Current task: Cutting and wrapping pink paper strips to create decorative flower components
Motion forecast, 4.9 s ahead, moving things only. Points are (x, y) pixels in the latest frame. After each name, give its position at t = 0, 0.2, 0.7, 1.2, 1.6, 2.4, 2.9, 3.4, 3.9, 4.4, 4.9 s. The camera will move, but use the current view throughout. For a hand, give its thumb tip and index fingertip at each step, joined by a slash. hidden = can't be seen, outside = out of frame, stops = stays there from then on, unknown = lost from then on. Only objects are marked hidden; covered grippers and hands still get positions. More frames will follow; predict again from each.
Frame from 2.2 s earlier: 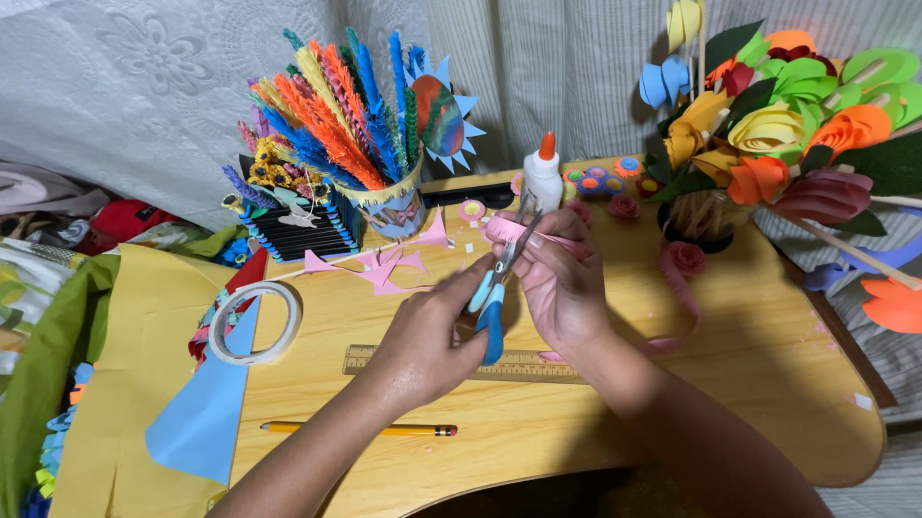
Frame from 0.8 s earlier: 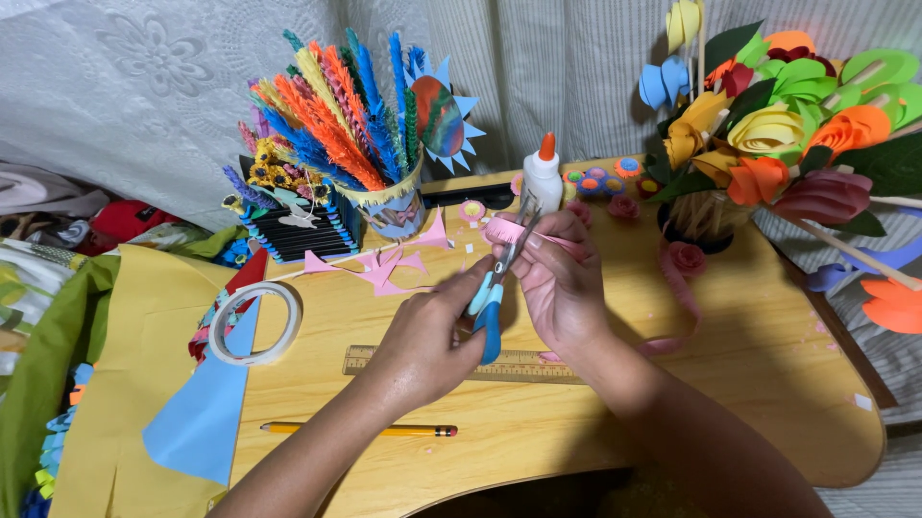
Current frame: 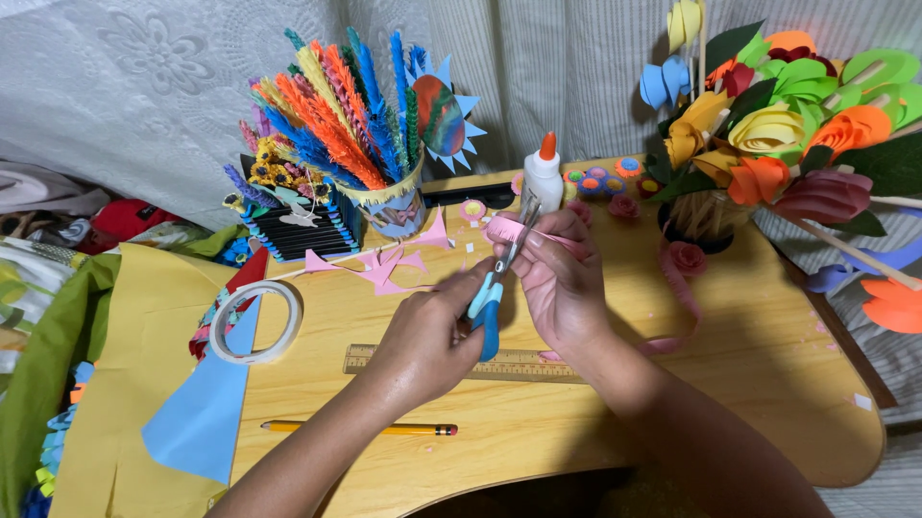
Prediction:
right hand: (530, 235)/(536, 234) (529, 234)/(536, 234) (532, 230)/(537, 228) (528, 234)/(533, 232) (529, 233)/(534, 233) (523, 233)/(530, 235) (520, 229)/(524, 230) (516, 227)/(520, 228) (506, 225)/(513, 223) stops

